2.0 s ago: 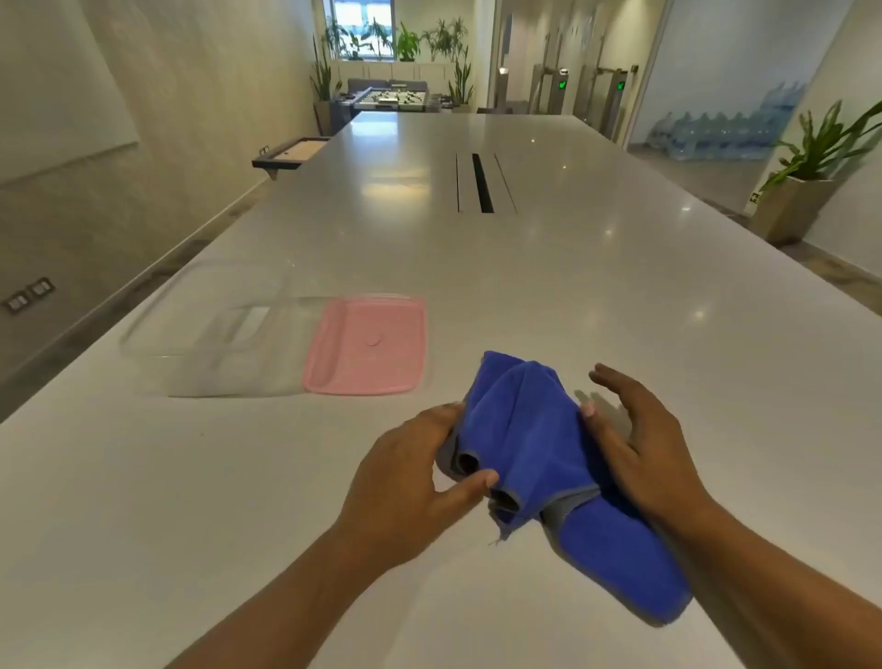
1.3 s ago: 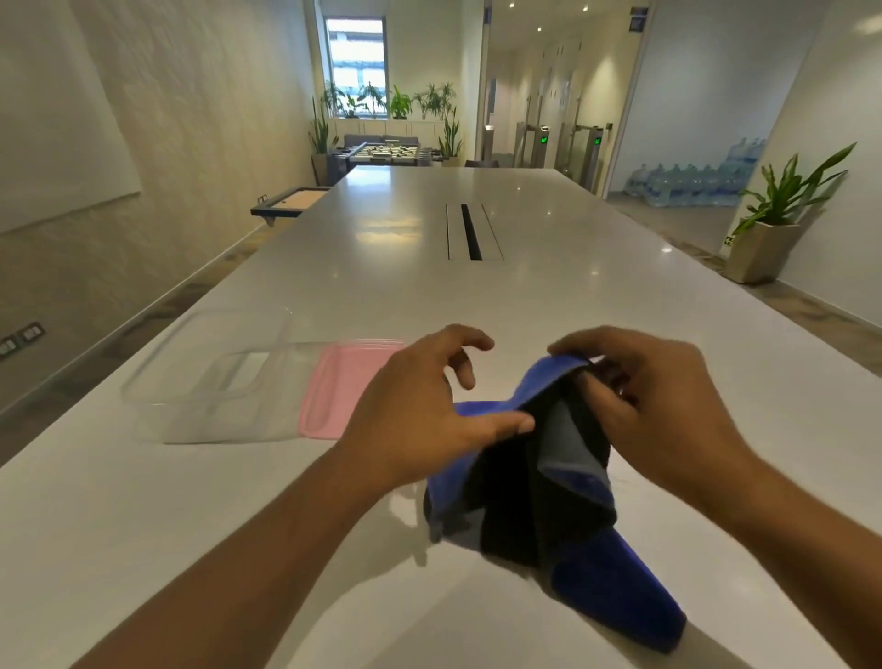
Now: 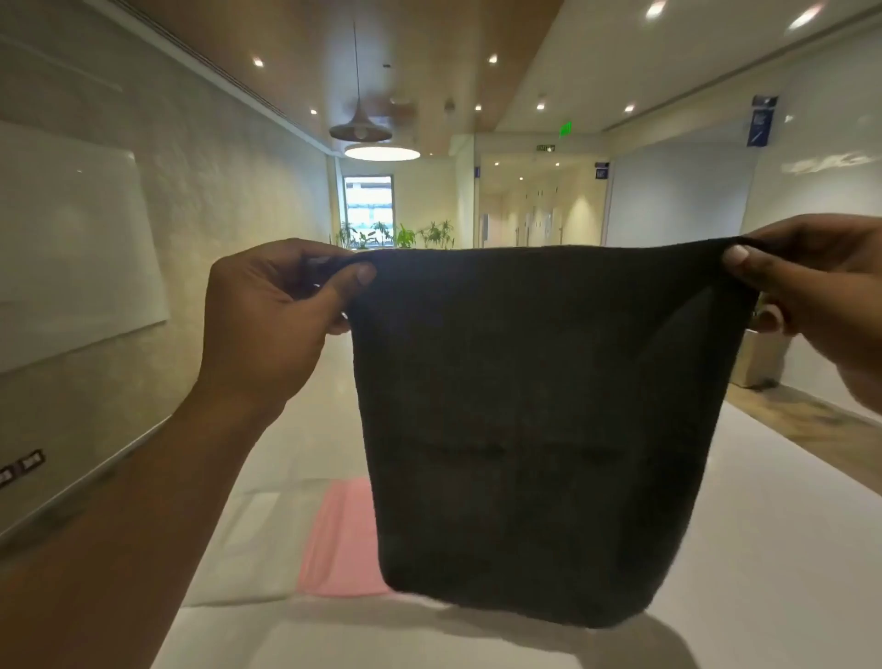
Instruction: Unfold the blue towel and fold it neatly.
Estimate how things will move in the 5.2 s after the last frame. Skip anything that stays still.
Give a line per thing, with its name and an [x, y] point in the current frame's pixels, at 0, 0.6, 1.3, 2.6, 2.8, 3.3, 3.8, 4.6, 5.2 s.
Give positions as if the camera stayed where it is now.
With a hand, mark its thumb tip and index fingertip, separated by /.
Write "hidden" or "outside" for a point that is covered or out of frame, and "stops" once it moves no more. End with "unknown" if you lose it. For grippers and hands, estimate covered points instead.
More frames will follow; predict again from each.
blue and gray towel: [537, 435] [525, 536] outside outside outside outside outside [491, 644] [492, 661]
left hand: [363, 260]/[359, 247] [357, 308]/[359, 307] [338, 619]/[376, 635] outside/[487, 613] outside/[488, 603] [511, 612]/[524, 616] [506, 559]/[490, 512] [424, 539]/[441, 533] [404, 619]/[417, 601]
right hand: [738, 239]/[723, 244] [672, 294]/[668, 305] [674, 618]/[666, 604] outside/[517, 611] outside/[516, 612] [548, 646]/[563, 559] [564, 567]/[544, 571] [568, 550]/[556, 544] [583, 648]/[569, 633]

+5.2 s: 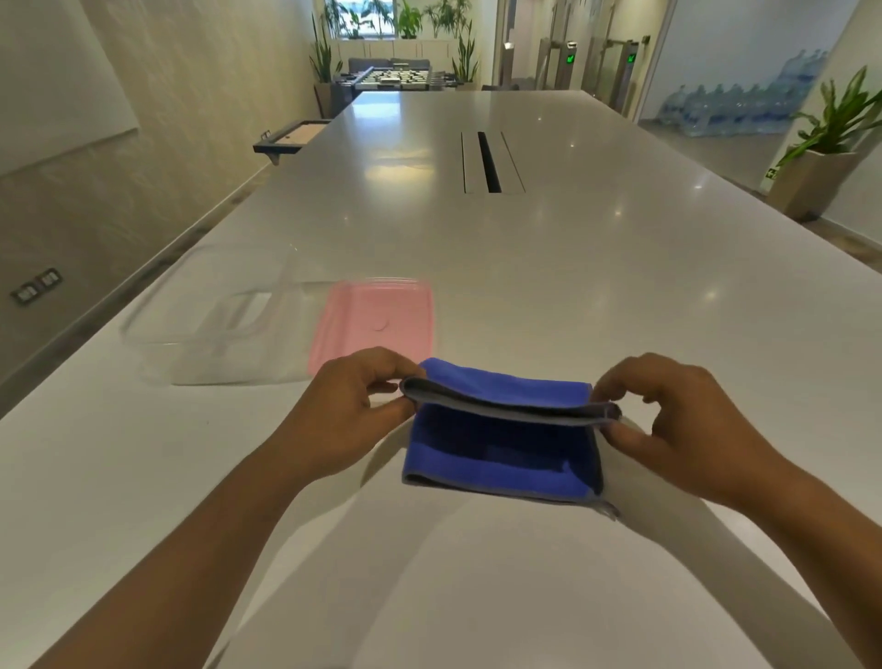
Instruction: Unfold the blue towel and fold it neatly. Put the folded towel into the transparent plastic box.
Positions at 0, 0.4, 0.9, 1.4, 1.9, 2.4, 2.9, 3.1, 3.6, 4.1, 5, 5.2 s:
blue and gray towel: [507, 432] [509, 435] [508, 437] [501, 449] [497, 493] [419, 384] [220, 360] [183, 313] [198, 288] [208, 295] [220, 319] [224, 320]
left hand: [418, 396]/[431, 381] [398, 469]/[440, 465] [493, 404]/[501, 373] [517, 472]/[473, 386] [513, 417]/[495, 432] [376, 328]/[408, 321] [185, 330]/[191, 287] [154, 304]/[163, 270] [168, 274]/[173, 246] [185, 282]/[181, 251] [88, 319]/[130, 318] [88, 322]/[135, 322]
right hand: [602, 424]/[590, 411] [603, 493]/[591, 482] [510, 394]/[498, 362] [499, 467]/[489, 393] [524, 429]/[533, 368] [452, 390]/[484, 339] [241, 357]/[284, 279] [198, 310]/[247, 251] [217, 272]/[242, 242] [223, 272]/[235, 246] [176, 361]/[204, 310] [181, 361]/[202, 300]

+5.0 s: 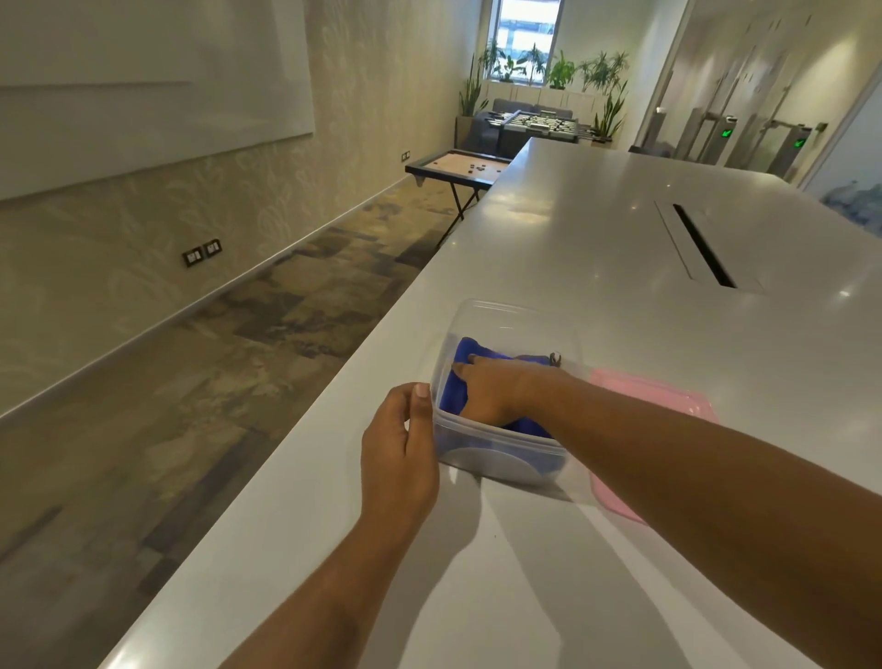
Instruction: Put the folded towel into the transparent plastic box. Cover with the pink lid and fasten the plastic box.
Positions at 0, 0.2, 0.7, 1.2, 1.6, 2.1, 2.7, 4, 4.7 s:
pink plastic lid: [659, 441] [659, 441] [659, 441] [659, 441] [659, 441] [659, 441] [675, 451] [546, 364] [525, 365]
left hand: [419, 387]/[434, 384] [414, 389]/[433, 387] [420, 390]/[441, 395] [423, 392]/[436, 393] [421, 391]/[438, 399] [425, 390]/[432, 387] [451, 402]/[439, 378] [452, 400]/[439, 375] [469, 401]/[459, 365]
right hand: [444, 432]/[457, 369] [442, 430]/[454, 356] [452, 437]/[460, 356] [497, 449]/[456, 369] [536, 443]/[477, 382] [593, 326]/[596, 323] [622, 491]/[623, 499] [615, 415]/[610, 399] [593, 412]/[600, 392]

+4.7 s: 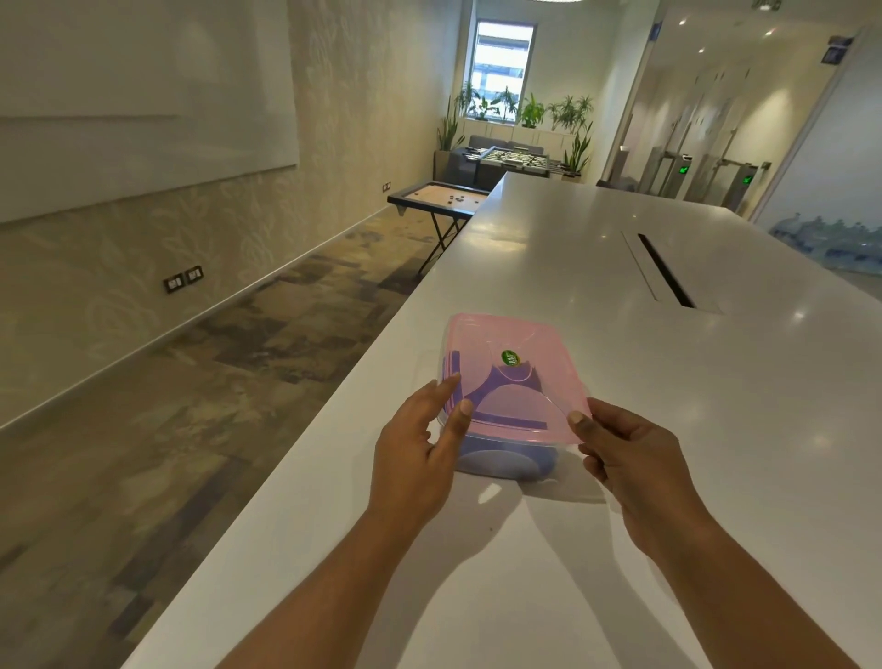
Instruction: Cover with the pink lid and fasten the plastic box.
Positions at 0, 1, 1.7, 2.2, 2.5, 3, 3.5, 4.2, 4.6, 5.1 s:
left hand: [468, 403]/[456, 373] [454, 319]/[430, 328] [459, 310]/[451, 342] [493, 362]/[470, 332] [491, 364]/[470, 334] [497, 347]/[479, 321] [495, 355]/[479, 322] [437, 360]/[433, 345] [428, 399]/[436, 388] [441, 381]/[441, 380]
right hand: [574, 411]/[579, 395] [559, 336]/[562, 357] [536, 331]/[537, 356] [511, 385]/[523, 345] [508, 384]/[521, 347] [501, 372]/[514, 352] [506, 348]/[522, 325] [495, 366]/[505, 334] [421, 369]/[422, 336] [438, 346]/[445, 315]

